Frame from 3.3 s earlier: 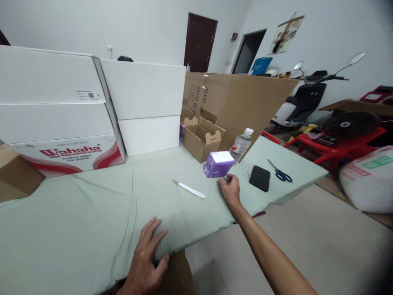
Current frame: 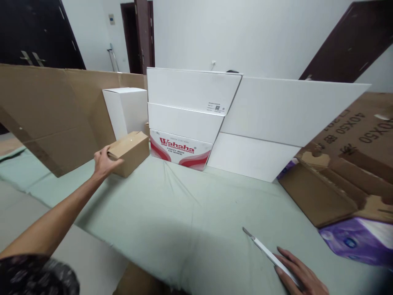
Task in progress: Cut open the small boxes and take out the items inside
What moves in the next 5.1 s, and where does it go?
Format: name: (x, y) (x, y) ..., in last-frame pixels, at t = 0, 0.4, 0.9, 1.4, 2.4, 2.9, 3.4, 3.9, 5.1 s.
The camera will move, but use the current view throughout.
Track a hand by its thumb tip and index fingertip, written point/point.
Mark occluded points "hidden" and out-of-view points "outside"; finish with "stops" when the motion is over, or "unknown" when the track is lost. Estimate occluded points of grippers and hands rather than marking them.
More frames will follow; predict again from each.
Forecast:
small brown cardboard box: (130, 153) (153, 196) (217, 242) (219, 243) (212, 247) (217, 248) stops
white utility knife: (270, 256) (265, 250) (271, 257) (303, 254) (217, 232) (234, 244) (292, 276) (322, 274) outside
left hand: (123, 160)/(112, 147) (125, 213)/(129, 181) (181, 236)/(183, 189) (181, 224)/(192, 202) stops
right hand: (279, 267)/(271, 255) (274, 262)/(268, 254) (277, 265)/(270, 256) (303, 268)/(298, 266) (230, 237)/(233, 245) (250, 244)/(260, 260) (301, 268)/(301, 276) (319, 255)/(309, 252) (253, 244)/(259, 254)

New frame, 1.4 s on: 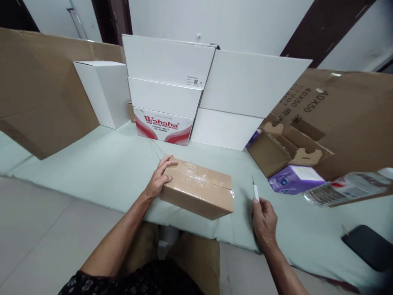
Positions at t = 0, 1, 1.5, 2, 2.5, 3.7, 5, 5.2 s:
small brown cardboard box: (198, 189) (188, 193) (194, 193) (196, 192) stops
white utility knife: (255, 192) (197, 178) (206, 181) (237, 190) (246, 173) (204, 182) (244, 201) (248, 210)
right hand: (253, 198)/(252, 200) (203, 181)/(206, 187) (217, 183)/(223, 192) (247, 191)/(248, 197) (254, 176)/(252, 180) (219, 182)/(223, 189) (245, 201)/(242, 198) (239, 196)/(235, 191)

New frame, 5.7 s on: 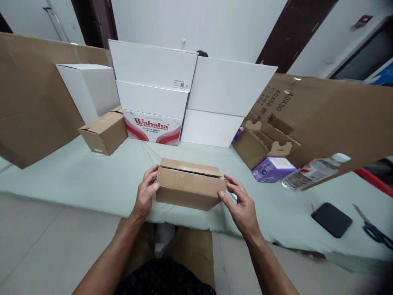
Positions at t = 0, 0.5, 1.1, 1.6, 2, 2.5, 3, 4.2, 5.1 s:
left hand: (158, 182)/(162, 172) (151, 185)/(164, 186) (158, 195)/(162, 187) (157, 195)/(165, 187) (168, 193)/(179, 185) (173, 192)/(177, 185) (165, 188)/(160, 165) (164, 190)/(155, 168) (167, 193)/(158, 170)
right hand: (220, 190)/(219, 186) (228, 208)/(219, 202) (216, 192)/(212, 189) (202, 180)/(203, 172) (202, 183)/(202, 173) (203, 184)/(201, 173) (202, 184)/(203, 173) (231, 187)/(226, 181) (195, 190)/(191, 174)

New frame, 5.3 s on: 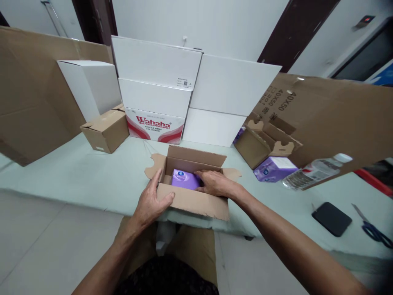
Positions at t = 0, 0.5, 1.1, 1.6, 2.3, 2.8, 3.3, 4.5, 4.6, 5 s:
small brown cardboard box: (193, 184) (192, 184) (199, 183) stops
purple tissue pack: (186, 179) (185, 179) (183, 178) (187, 179) (189, 181) (188, 182) (190, 178) (204, 165) (206, 168) (211, 178)
left hand: (170, 192)/(162, 169) (171, 193)/(162, 168) (171, 189)/(172, 178) (182, 177)/(182, 172) (186, 179)/(182, 173) (187, 181)/(184, 178) (185, 177)/(184, 167) (189, 166)/(183, 141) (189, 169)/(185, 142) (189, 180)/(182, 148)
right hand: (196, 189)/(194, 176) (193, 186)/(197, 180) (190, 187)/(194, 179) (189, 186)/(195, 178) (189, 183)/(197, 181) (191, 185)/(195, 178) (193, 182)/(195, 169) (213, 163)/(217, 150) (217, 163)/(220, 150) (233, 167)/(229, 153)

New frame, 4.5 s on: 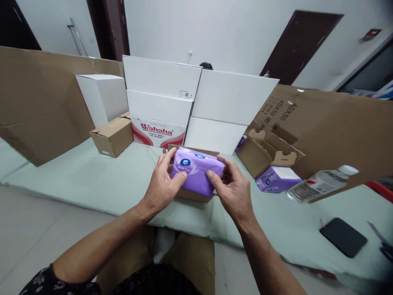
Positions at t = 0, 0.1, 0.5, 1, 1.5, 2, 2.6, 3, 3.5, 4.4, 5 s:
purple tissue pack: (196, 170) (197, 173) (201, 182) (197, 180) (199, 182) (200, 182) (207, 177) (198, 171) (198, 170) (194, 171) (204, 198)
left hand: (184, 171)/(180, 148) (183, 174)/(181, 149) (183, 185)/(179, 155) (178, 180)/(178, 160) (187, 193)/(179, 165) (187, 194)/(177, 163) (195, 190)/(184, 159) (186, 184)/(176, 157) (186, 181)/(176, 158) (183, 184)/(172, 164) (188, 205)/(182, 186)
right hand: (207, 170)/(213, 157) (210, 169)/(216, 157) (224, 173)/(223, 161) (205, 199)/(228, 158) (208, 190)/(217, 162) (210, 192)/(219, 163) (219, 185)/(225, 162) (209, 183)/(216, 162) (212, 184)/(218, 165) (209, 185)/(213, 167) (223, 211)/(227, 189)

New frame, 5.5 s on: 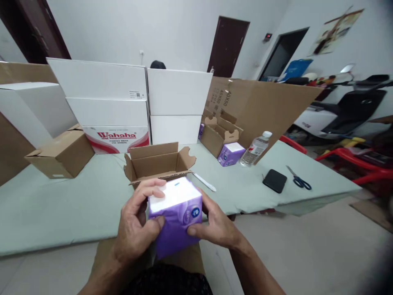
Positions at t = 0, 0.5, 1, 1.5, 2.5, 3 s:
small brown cardboard box: (158, 165) (158, 165) (179, 161) (273, 177) (231, 147) (229, 148)
purple tissue pack: (176, 215) (153, 216) (137, 215) (154, 207) (167, 201) (204, 197)
left hand: (162, 212)/(162, 199) (146, 206)/(136, 176) (131, 201)/(123, 177) (150, 193)/(140, 177) (162, 188)/(149, 175) (198, 200)/(180, 177)
right hand: (187, 228)/(183, 182) (199, 181)/(194, 173) (202, 173)/(198, 174) (284, 195)/(285, 199) (236, 160)/(237, 152) (214, 203)/(201, 178)

